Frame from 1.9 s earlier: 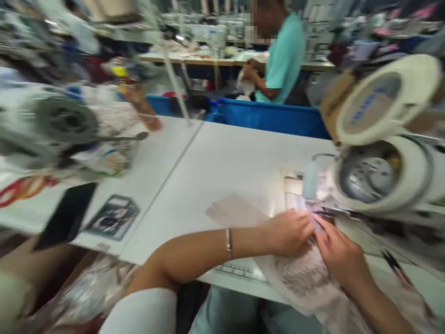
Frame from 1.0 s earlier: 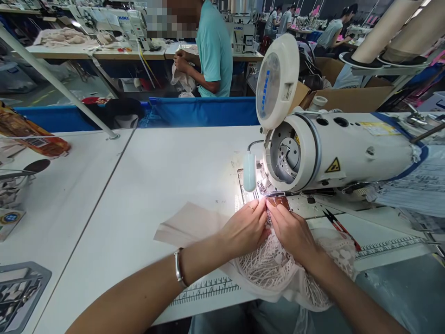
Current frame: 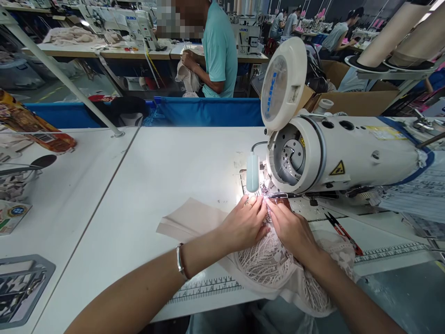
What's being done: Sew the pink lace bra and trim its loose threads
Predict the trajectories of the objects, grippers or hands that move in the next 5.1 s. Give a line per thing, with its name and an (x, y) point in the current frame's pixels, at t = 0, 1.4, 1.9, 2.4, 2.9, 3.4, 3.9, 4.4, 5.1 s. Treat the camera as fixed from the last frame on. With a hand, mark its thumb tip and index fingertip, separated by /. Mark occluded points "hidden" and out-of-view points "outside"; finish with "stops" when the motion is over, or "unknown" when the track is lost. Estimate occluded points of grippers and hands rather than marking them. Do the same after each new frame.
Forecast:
pink lace bra: (282, 263) hidden hidden (264, 250) (280, 264) (280, 266) (275, 254) (272, 247) (272, 237)

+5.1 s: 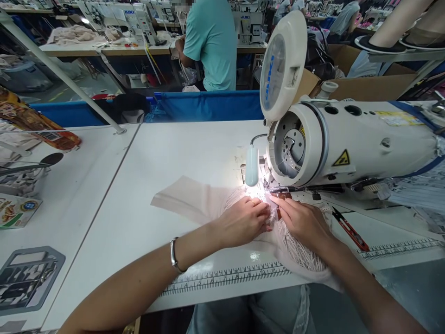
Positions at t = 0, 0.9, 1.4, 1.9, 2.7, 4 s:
pink lace bra: (273, 232) (272, 225) (272, 225) (273, 225) (272, 221) (275, 219)
left hand: (272, 226)/(262, 222) (270, 221)/(260, 210) (268, 217)/(261, 207) (270, 221)/(258, 210) (257, 182)/(256, 181) (262, 211)/(259, 213)
right hand: (284, 207)/(269, 197) (283, 202)/(269, 199) (282, 207)/(284, 206) (289, 208)/(271, 201) (292, 208)/(273, 203) (296, 208)/(273, 200)

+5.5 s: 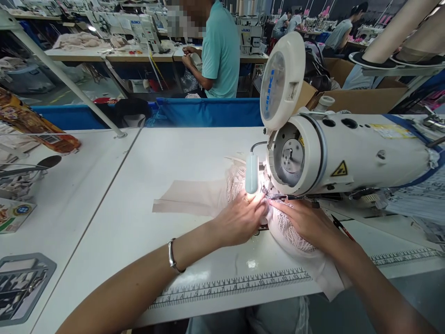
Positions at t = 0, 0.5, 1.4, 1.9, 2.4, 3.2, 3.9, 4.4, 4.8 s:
pink lace bra: (271, 216) (271, 213) (273, 217) (273, 220) (274, 223) (269, 224) (264, 230) (257, 233) (248, 228)
left hand: (261, 220)/(263, 207) (253, 209)/(258, 209) (258, 210)/(260, 207) (269, 229)/(268, 206) (263, 223)/(268, 205) (254, 214)/(265, 202) (265, 221)/(270, 214) (269, 223)/(267, 218) (262, 210)/(258, 212)
right hand: (291, 211)/(270, 202) (289, 213)/(271, 204) (282, 200)/(285, 207) (278, 204)/(287, 206) (287, 209)/(271, 202) (286, 211)/(269, 203) (281, 209)/(269, 204) (287, 209)/(275, 215) (289, 209)/(270, 209)

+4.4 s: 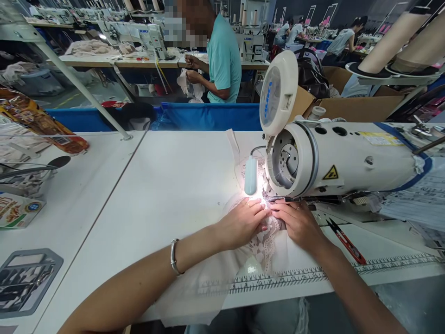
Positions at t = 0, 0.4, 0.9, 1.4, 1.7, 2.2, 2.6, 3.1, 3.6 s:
pink lace bra: (256, 234) (246, 230) (248, 225) (245, 224) (243, 221) (237, 209) (235, 203) (235, 199) (233, 195)
left hand: (267, 224)/(265, 220) (261, 212)/(257, 214) (254, 211)/(255, 216) (256, 211)/(255, 217) (254, 210)/(254, 215) (258, 213)/(255, 213) (260, 216)/(257, 204) (257, 220)/(265, 218) (250, 210)/(262, 209)

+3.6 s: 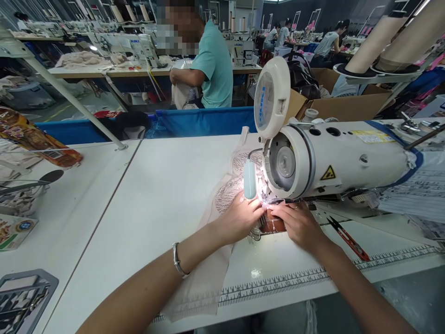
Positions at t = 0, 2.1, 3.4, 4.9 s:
pink lace bra: (233, 199) (229, 192) outside outside
red thread snips: (349, 238) hidden outside outside
left hand: (251, 213)/(263, 211) (225, 187)/(226, 175) outside outside

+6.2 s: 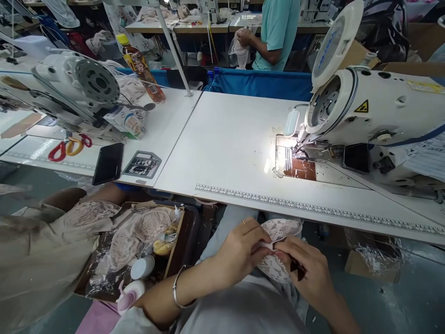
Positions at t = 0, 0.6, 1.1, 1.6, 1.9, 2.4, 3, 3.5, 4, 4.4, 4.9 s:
pink lace bra: (277, 249) (268, 258) (264, 235) (265, 230) (264, 228) (259, 246) (266, 238) (266, 239) (268, 238) (273, 242) (279, 241)
red thread snips: (296, 266) (322, 273) (316, 247) (322, 243) (318, 237) (284, 244) (300, 236) (308, 232) (302, 228) (313, 228) (303, 230)
left hand: (272, 248)/(272, 244) (251, 223)/(247, 225) (247, 223)/(244, 221) (241, 214)/(239, 216) (240, 216)/(237, 215) (269, 250)/(266, 242) (269, 238)/(262, 244) (268, 234)/(256, 240) (268, 232)/(259, 239) (271, 230)/(258, 235) (288, 231)/(278, 239)
right hand: (282, 247)/(275, 250) (304, 271)/(303, 285) (298, 239)/(292, 242) (301, 230)/(300, 229) (300, 230)/(300, 237) (268, 236)/(274, 247) (279, 237)/(281, 234) (288, 230)/(293, 239) (284, 222)/(282, 227) (291, 226)/(293, 236) (284, 225)/(283, 235)

